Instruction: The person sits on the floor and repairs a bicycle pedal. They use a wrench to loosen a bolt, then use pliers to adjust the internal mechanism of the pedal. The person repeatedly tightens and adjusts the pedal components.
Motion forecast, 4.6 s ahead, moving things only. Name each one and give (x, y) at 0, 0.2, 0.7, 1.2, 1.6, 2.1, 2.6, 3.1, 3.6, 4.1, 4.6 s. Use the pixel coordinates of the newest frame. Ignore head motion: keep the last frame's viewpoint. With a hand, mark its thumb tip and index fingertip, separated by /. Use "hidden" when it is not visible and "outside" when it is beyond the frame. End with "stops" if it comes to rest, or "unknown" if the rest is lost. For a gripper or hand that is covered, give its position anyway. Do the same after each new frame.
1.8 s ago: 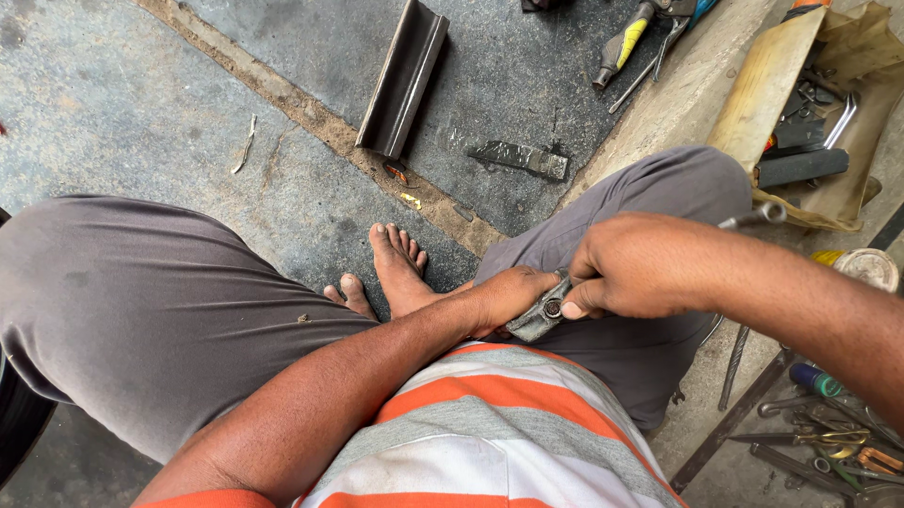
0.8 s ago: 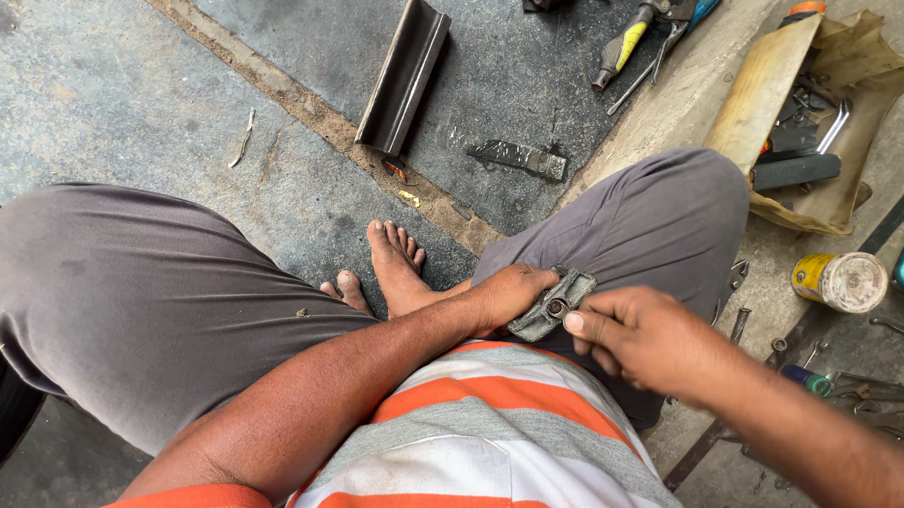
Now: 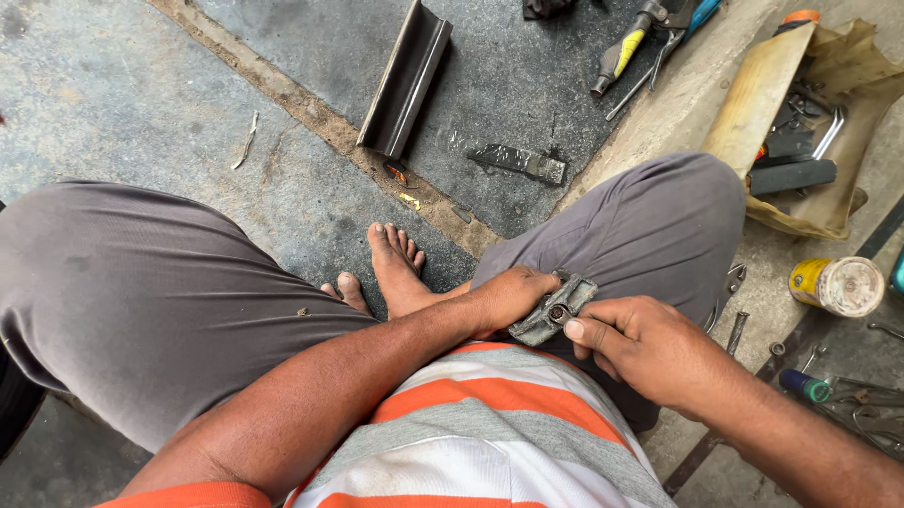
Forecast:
grey bicycle pedal: (554, 310) (550, 309) (551, 310) (550, 312) (552, 313) (552, 313) (553, 311) (551, 315) (540, 292) (508, 257) (529, 234)
long steel ring wrench: (643, 360) (633, 363) (636, 363) (629, 371) (640, 363) (630, 375) (633, 371) (643, 376) (788, 300) hidden hidden
steel slip-joint pliers: (729, 289) (729, 289) (729, 289) (729, 289) (729, 289) (729, 289) (729, 289) (729, 289) (729, 289) (744, 309) (833, 278)
left hand: (557, 282)/(557, 309) (555, 281)/(557, 307) (556, 283)/(558, 307) (554, 284)/(556, 308) (555, 285)/(555, 312) (555, 286)/(555, 311) (556, 284)/(559, 308) (558, 289)/(561, 312) (548, 264)/(548, 287) (509, 224)/(511, 247) (525, 198)/(533, 218)
right hand: (563, 323)/(588, 359) (560, 324)/(581, 360) (561, 323)/(587, 362) (561, 329)/(577, 371) (564, 328)/(592, 365) (564, 332)/(578, 370) (564, 333)/(578, 371) (566, 334)/(589, 364) (779, 307)/(773, 320) (684, 319)/(713, 323) (752, 293)/(768, 293)

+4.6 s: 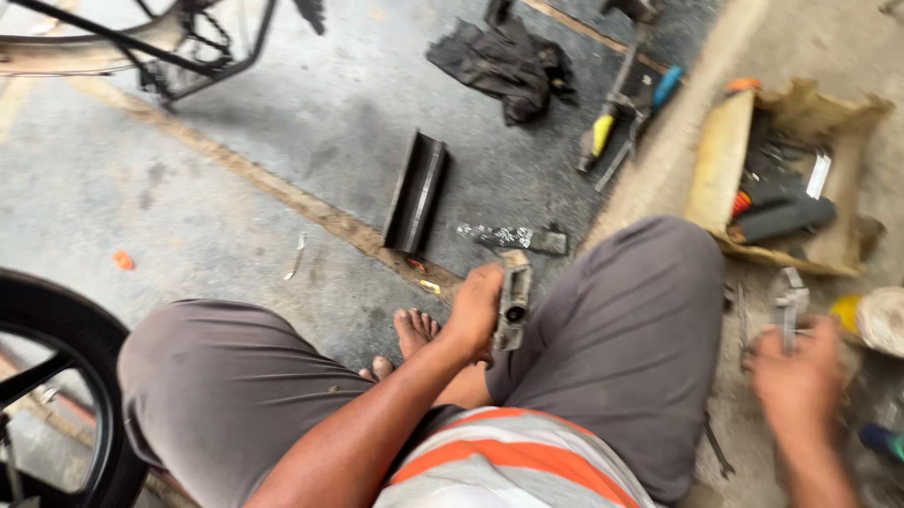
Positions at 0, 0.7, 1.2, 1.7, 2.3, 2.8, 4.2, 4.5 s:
grey bicycle pedal: (513, 301) (470, 271) (454, 265) (458, 283) (456, 285) (472, 303) (503, 381) (505, 388)
steel slip-joint pliers: (788, 313) (548, 384) (518, 370) (513, 378) (518, 370) (545, 370) (590, 404) (593, 420)
left hand: (503, 269)/(514, 285) (446, 237)/(466, 242) (428, 240)/(448, 233) (441, 244)/(452, 239) (451, 237)/(448, 240) (473, 274)/(464, 240) (459, 432)/(470, 320) (463, 381)/(441, 310)
right hand: (768, 329)/(788, 327) (561, 407)/(551, 414) (535, 385)/(496, 388) (540, 394)/(514, 419) (538, 382)/(527, 413) (556, 388)/(556, 415) (589, 427)/(589, 413) (592, 445)/(584, 422)

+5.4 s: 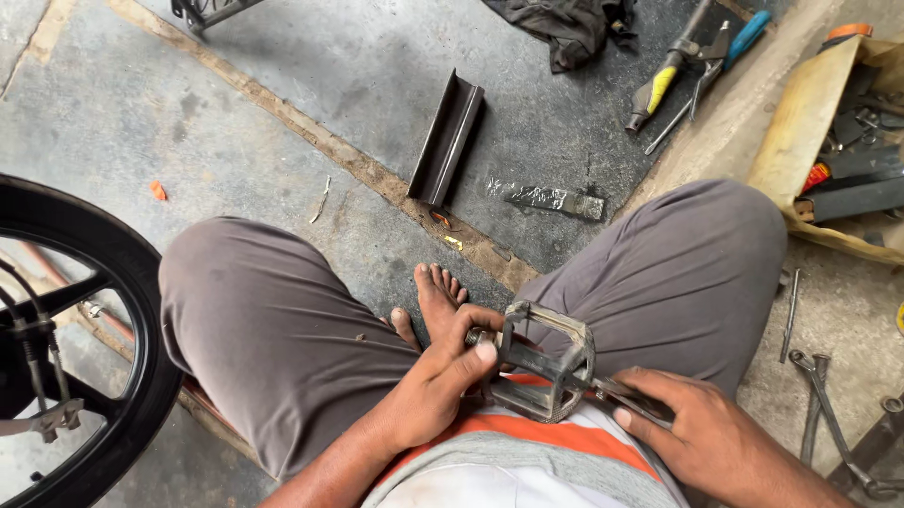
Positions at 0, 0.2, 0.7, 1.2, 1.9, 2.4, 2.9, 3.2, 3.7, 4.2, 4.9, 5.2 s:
grey bicycle pedal: (542, 361) (532, 366) (520, 365) (528, 357) (594, 334) (623, 341) (623, 346) (621, 347) (630, 342) (628, 343) (620, 334) (631, 335)
steel slip-joint pliers: (629, 399) (624, 406) (613, 416) (621, 412) (674, 405) (684, 418) (689, 416) (693, 418) (692, 417) (687, 414) (676, 417) (681, 418)
short open-ended spanner: hidden hidden hidden hidden (535, 303) (590, 283) (589, 290) (555, 293) (592, 305) (589, 306) hidden hidden
left hand: (488, 347)/(504, 332) (480, 332)/(498, 341) (467, 326)/(494, 328) (485, 373)/(512, 345) (522, 320)/(535, 280) (601, 303)/(591, 299) (604, 308)/(591, 304) (550, 321)/(549, 300) (553, 337)/(579, 290) (560, 331)/(561, 310) (552, 332)/(591, 267) (560, 332)/(598, 271)
right hand: (614, 412)/(616, 374) (617, 430)/(602, 382) (633, 453)/(602, 372) (612, 428)/(609, 384) (653, 420)/(660, 382) (671, 434)/(682, 415) (665, 423)/(680, 403) (669, 423)/(682, 408) (671, 420)/(681, 409) (664, 416)/(672, 407) (668, 443)/(677, 404) (673, 434)/(680, 395)

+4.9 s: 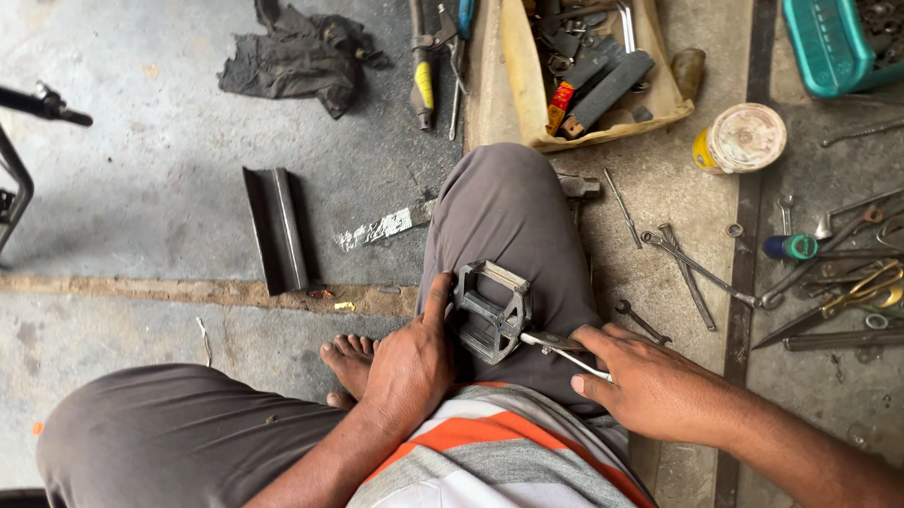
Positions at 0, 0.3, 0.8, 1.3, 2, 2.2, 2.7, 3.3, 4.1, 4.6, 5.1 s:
grey bicycle pedal: (490, 312) (499, 307) (505, 302) (500, 309) (457, 308) (447, 333) (455, 327) (453, 314) (437, 299) (461, 320) (461, 326)
steel slip-joint pliers: (572, 354) (575, 352) (579, 339) (581, 334) (497, 295) (469, 313) (484, 309) (563, 305) (498, 322) (517, 336) (519, 342)
short open-ended spanner: hidden hidden hidden (392, 351) (407, 398) (416, 406) (416, 409) (419, 400) (415, 405) hidden hidden
left hand: (439, 344)/(435, 271) (446, 340)/(443, 270) (432, 328)/(405, 243) (434, 321)/(432, 325) (457, 323)/(456, 286) (466, 337)/(466, 292) (471, 335)/(459, 282) (458, 314)/(453, 289) (432, 304)/(415, 278) (443, 330)/(419, 299) (450, 337)/(430, 311)
right hand: (571, 383)/(572, 340) (570, 374)/(572, 330) (568, 352)/(580, 330) (576, 348)/(597, 337) (477, 349)/(482, 299) (453, 369)/(457, 316) (463, 369)/(468, 314) (582, 340)/(569, 285) (554, 352)/(496, 284) (543, 367)/(510, 300) (550, 362)/(519, 309)

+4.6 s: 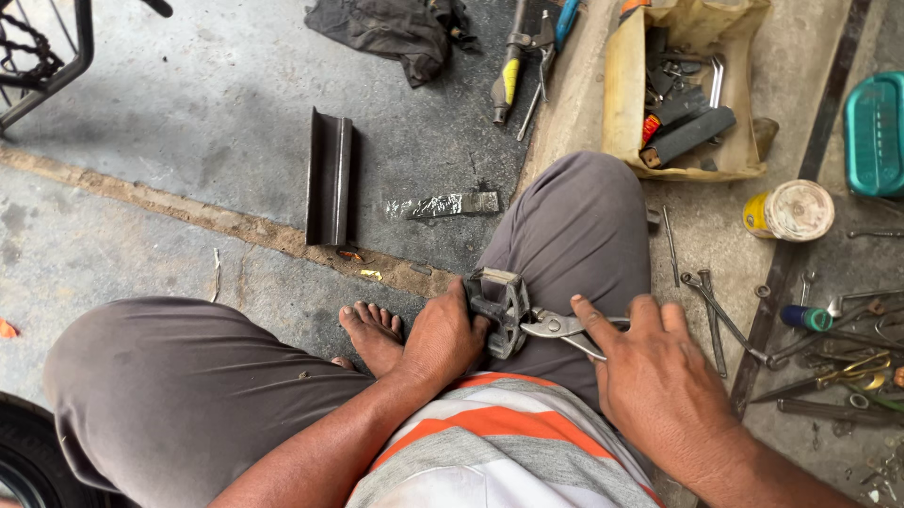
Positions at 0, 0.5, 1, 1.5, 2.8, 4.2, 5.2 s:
grey bicycle pedal: (497, 312) (490, 319) (492, 317) (496, 320) (520, 274) (511, 269) (516, 291)
steel slip-joint pliers: (576, 330) (570, 338) (569, 334) (574, 339) (586, 253) (653, 283) (559, 297)
short open-ended spanner: hidden hidden hidden hidden (427, 359) (454, 328) (461, 354)
left hand: (479, 317)/(458, 283) (479, 326)/(461, 298) (481, 326)/(460, 303) (483, 326)/(466, 303) (500, 308)/(500, 266) (475, 255)/(499, 246) (492, 277)/(499, 297)
right hand: (597, 364)/(575, 296) (599, 362)/(575, 308) (600, 348)/(613, 334) (623, 357)/(620, 343) (535, 313)/(571, 294) (709, 318)/(651, 249) (620, 293)/(607, 233)

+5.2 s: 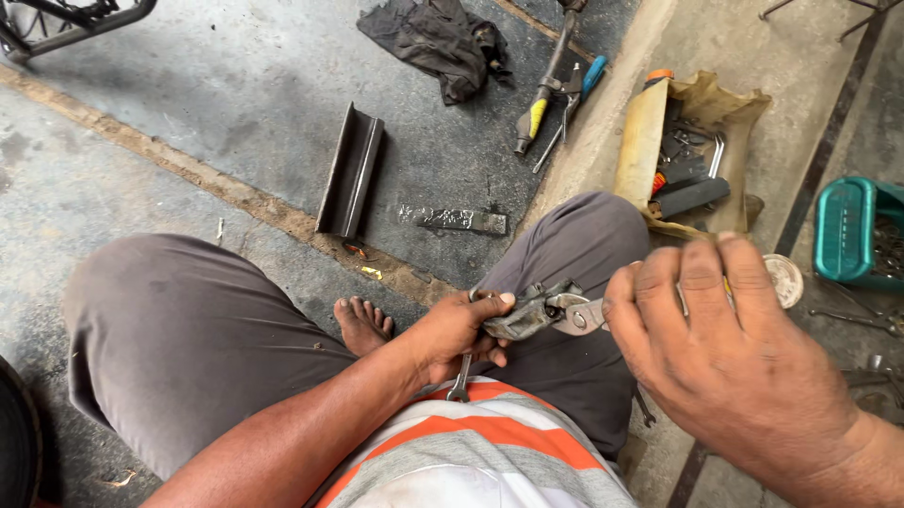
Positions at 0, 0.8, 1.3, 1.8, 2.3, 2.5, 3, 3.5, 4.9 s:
grey bicycle pedal: (528, 313) (517, 327) (515, 328) (518, 326) (521, 311) (560, 288) (588, 295) (580, 290) (573, 298)
steel slip-joint pliers: (599, 315) (575, 336) (579, 335) (577, 333) (612, 319) (643, 321) (641, 348) (621, 346) (614, 339)
short open-ended spanner: (465, 364) (452, 366) (451, 366) (448, 368) (440, 364) (441, 357) (541, 269) (543, 262) (481, 319)
left hand: (508, 296)/(510, 316) (505, 307)/(504, 323) (504, 309)/(510, 326) (507, 309)/(508, 328) (485, 275)/(494, 317) (481, 294)/(487, 298) (521, 290)/(531, 266) (523, 288)/(522, 277) (510, 306)/(494, 316)
right hand: (655, 320)/(656, 265) (616, 340)/(604, 287) (632, 362)/(598, 290) (622, 355)/(591, 296) (649, 346)/(621, 285) (660, 353)/(656, 294) (626, 376)/(644, 345) (611, 369)/(630, 344) (605, 358)/(614, 358)

